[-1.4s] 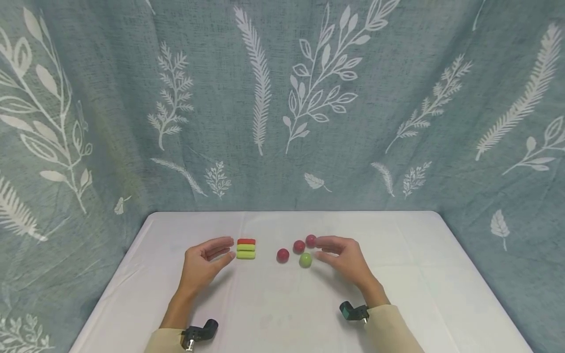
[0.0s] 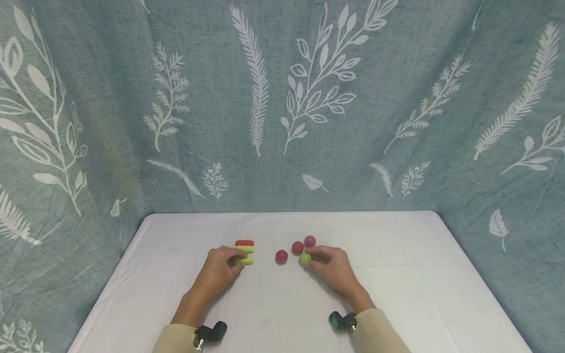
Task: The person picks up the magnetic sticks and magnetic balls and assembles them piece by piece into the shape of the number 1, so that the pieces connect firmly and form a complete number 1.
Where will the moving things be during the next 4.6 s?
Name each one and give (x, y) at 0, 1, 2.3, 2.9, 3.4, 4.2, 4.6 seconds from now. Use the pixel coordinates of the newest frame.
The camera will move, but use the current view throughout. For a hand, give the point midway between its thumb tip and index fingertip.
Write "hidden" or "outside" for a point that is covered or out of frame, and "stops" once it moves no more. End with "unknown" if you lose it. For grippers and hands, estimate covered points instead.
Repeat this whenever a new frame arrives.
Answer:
yellow-green magnetic stick: (245, 260) (287, 285) (298, 283) (297, 284) (303, 278) (308, 276) (308, 275)
left hand: (235, 259) (276, 280) (287, 278) stops

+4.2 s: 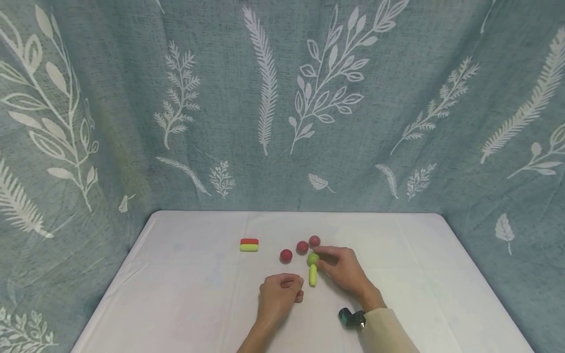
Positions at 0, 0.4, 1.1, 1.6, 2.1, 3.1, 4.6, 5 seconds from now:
red magnetic ball: (286, 256) (286, 256) (286, 256) (286, 256) (287, 256) (300, 296) (312, 287) (312, 288)
left hand: (290, 276) (290, 276) (268, 255) (272, 249) (277, 250) (292, 291) (303, 281) (303, 282)

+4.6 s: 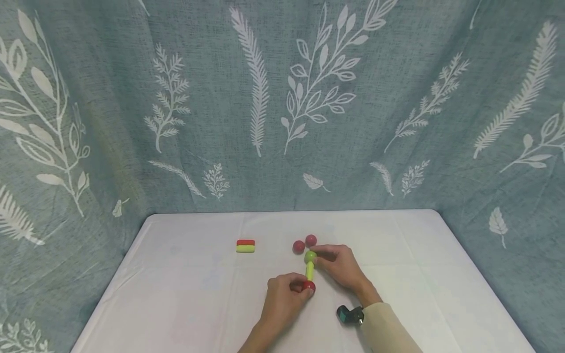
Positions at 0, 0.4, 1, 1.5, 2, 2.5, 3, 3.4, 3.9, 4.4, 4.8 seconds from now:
yellow-green magnetic stick: (245, 249) (245, 249) (245, 249) (245, 249) (245, 249) (245, 249) (245, 249) (245, 249) (247, 249) (250, 252) (255, 265)
left hand: (300, 282) (299, 282) (298, 281) (298, 281) (296, 282) (293, 283) (254, 262) (233, 246) (234, 247) (238, 252) (248, 264)
right hand: (299, 253) (299, 253) (305, 254) (303, 275) (298, 280) (300, 274) stops

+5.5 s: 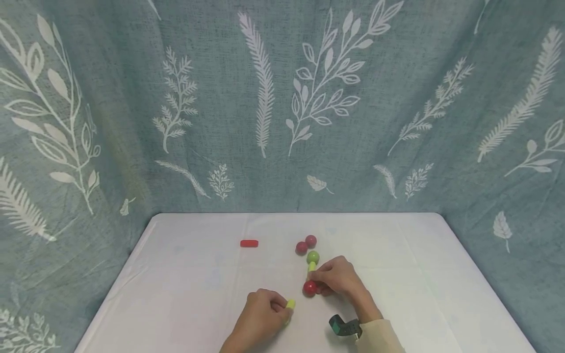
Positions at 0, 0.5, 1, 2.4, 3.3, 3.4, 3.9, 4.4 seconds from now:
green magnetic ball: (313, 258) (313, 257) (313, 257) (315, 257) (316, 256) (317, 256) (320, 251) (322, 246)
yellow-green magnetic stick: (312, 270) (312, 269) (311, 269) (312, 271) (314, 270) (315, 269) (318, 264) (320, 258)
yellow-green magnetic stick: (290, 306) (307, 309) (308, 308) (308, 304) (309, 304) (310, 303) (315, 296) (318, 291)
red magnetic ball: (310, 288) (310, 288) (310, 287) (309, 287) (311, 287) (312, 285) (316, 281) (318, 274)
left hand: (279, 306) (297, 309) (297, 303) (298, 302) (298, 298) (297, 295) (285, 260) (290, 242)
right hand: (299, 276) (300, 276) (300, 276) (298, 281) (300, 280) (301, 279) (305, 272) (308, 267)

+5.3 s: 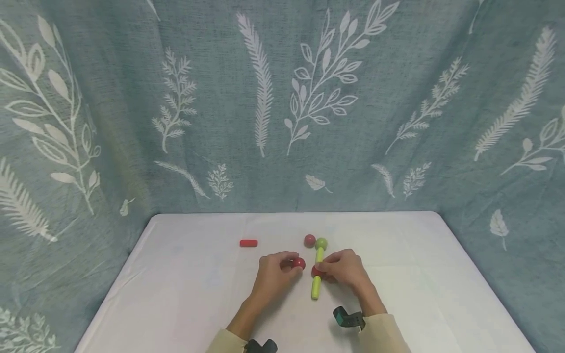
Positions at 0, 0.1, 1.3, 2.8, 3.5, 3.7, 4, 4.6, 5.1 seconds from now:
red magnetic ball: (298, 264) (297, 268) (313, 307) (314, 303) stops
left hand: (288, 260) (287, 263) (306, 301) (306, 298) (286, 281) (265, 265) (243, 249) (237, 237) (241, 242)

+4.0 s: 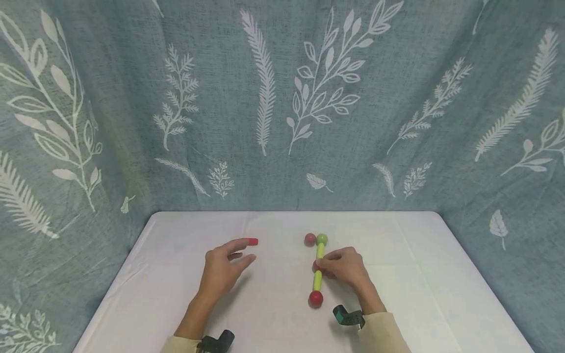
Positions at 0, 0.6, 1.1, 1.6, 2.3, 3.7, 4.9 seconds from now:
red magnetic stick: (251, 241) (251, 241) (249, 241) (252, 244) (291, 303) (315, 320) (314, 316)
left hand: (244, 247) (238, 235) (242, 241) (245, 245) (281, 302) (305, 316) (305, 310)

